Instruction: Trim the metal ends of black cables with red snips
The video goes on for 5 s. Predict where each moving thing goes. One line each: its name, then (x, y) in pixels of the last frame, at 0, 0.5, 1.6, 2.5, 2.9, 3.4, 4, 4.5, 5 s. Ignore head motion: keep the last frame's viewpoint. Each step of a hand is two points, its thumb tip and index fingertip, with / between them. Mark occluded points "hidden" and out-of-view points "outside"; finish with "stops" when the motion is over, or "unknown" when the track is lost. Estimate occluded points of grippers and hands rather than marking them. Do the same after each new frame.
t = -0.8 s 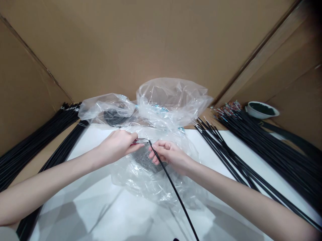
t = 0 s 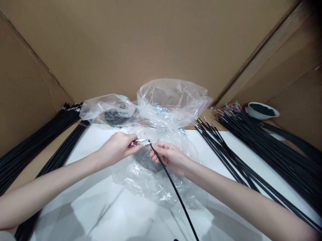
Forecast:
black cable with metal tip: (175, 189) (180, 192) (185, 187) (189, 192) (189, 195) (187, 193) (185, 193) (186, 196) (185, 196)
left hand: (142, 146)/(135, 146) (145, 147)/(132, 151) (144, 140)/(135, 145) (145, 141)/(133, 146) (145, 143)/(133, 145) (147, 144)/(132, 146) (145, 143)/(134, 150) (142, 141)/(131, 145) (144, 145)/(134, 146)

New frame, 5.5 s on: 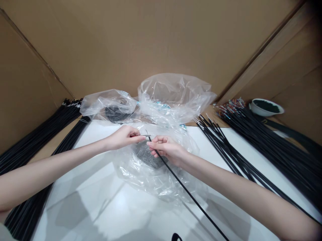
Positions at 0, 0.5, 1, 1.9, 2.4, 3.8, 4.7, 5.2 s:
black cable with metal tip: (185, 189) (185, 189) (182, 191) (182, 187) (181, 188) (173, 187) stops

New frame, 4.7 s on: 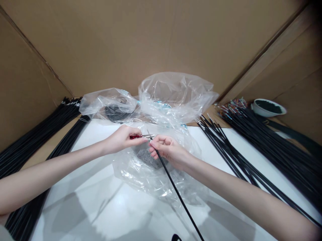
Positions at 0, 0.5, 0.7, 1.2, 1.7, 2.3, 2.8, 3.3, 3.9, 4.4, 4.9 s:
red snips: (140, 137) (137, 134) (135, 133) (138, 137) (140, 138) (137, 134) (139, 139) (136, 134) (127, 140) (121, 153) (127, 149)
black cable with metal tip: (176, 189) (176, 188) (176, 187) (175, 188) (174, 188) (174, 185) (173, 185) (175, 186) (205, 204) (260, 206) hidden
left hand: (147, 139)/(135, 144) (145, 137)/(134, 142) (143, 136)/(134, 140) (144, 142)/(139, 141) (146, 143)/(138, 145) (142, 138)/(136, 141) (146, 143)/(139, 143) (142, 136)/(135, 142) (135, 143)/(124, 147) (130, 159)/(120, 160) (136, 153)/(126, 157)
right hand: (150, 143)/(152, 146) (151, 141)/(150, 145) (153, 139)/(150, 144) (152, 141)/(151, 146) (152, 146)/(152, 149) (152, 146)/(153, 147) (155, 152)/(154, 148) (154, 147)/(154, 149) (188, 105)/(185, 104) (286, 79)/(266, 92) unknown

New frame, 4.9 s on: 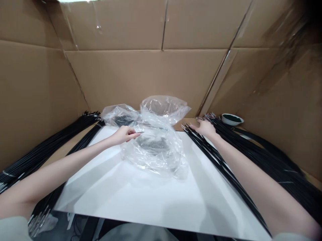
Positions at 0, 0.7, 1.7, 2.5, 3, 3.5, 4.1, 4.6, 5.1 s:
red snips: (134, 133) (81, 144) hidden (149, 112) (135, 123) (144, 119) (145, 121) (146, 124) (147, 126)
black cable with metal tip: hidden hidden hidden (190, 128) (163, 131) (157, 127) (160, 126) (162, 133) (160, 128)
left hand: (140, 134)/(133, 140) (89, 145)/(78, 148) unknown

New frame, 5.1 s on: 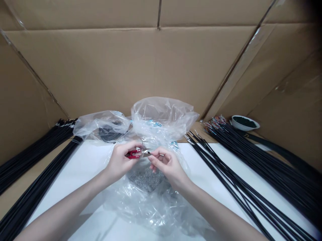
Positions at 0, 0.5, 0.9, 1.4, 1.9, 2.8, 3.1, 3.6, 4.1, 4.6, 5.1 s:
red snips: (137, 154) (133, 154) (133, 146) (136, 152) (140, 159) (136, 146) (140, 155) (136, 148) (138, 152) (135, 155) (140, 162)
black cable with metal tip: (157, 159) (168, 176) (164, 174) (164, 171) (162, 171) (150, 154) (160, 169) (161, 173) (160, 174) (161, 176) (162, 179)
left hand: (142, 153)/(143, 150) (142, 153)/(141, 152) (142, 146)/(138, 151) (144, 153)/(142, 144) (141, 155)/(144, 155) (146, 147)/(140, 148) (144, 155)/(142, 157) (140, 150)/(139, 148) (141, 152)/(142, 149) (140, 154)/(143, 150) (138, 154)/(144, 154)

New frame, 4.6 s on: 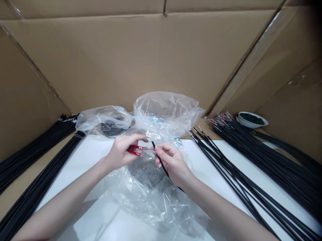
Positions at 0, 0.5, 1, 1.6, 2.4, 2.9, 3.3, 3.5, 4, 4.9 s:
red snips: (138, 151) (143, 158) (142, 156) (138, 149) (135, 147) (133, 149) (138, 150) (137, 148) (134, 149) (131, 147)
black cable with metal tip: (166, 171) (166, 174) (167, 174) (168, 173) (151, 152) (160, 162) (157, 162) (158, 162) (150, 152) (151, 150)
left hand: (143, 149)/(146, 145) (142, 149)/(148, 150) (139, 149)/(147, 150) (146, 153)/(150, 143) (140, 151)/(128, 152) (139, 151)/(124, 154) (143, 152)/(132, 154) (142, 150)/(130, 155) (141, 152)/(128, 155) (140, 150)/(126, 154)
right hand: (156, 147)/(154, 150) (155, 148)/(153, 152) (155, 149)/(158, 147) (157, 147)/(159, 147) (151, 155)/(151, 155) (153, 154)/(151, 157) (151, 156)/(149, 158) (151, 156)/(150, 157) (150, 154)/(149, 155) (152, 153)/(150, 153)

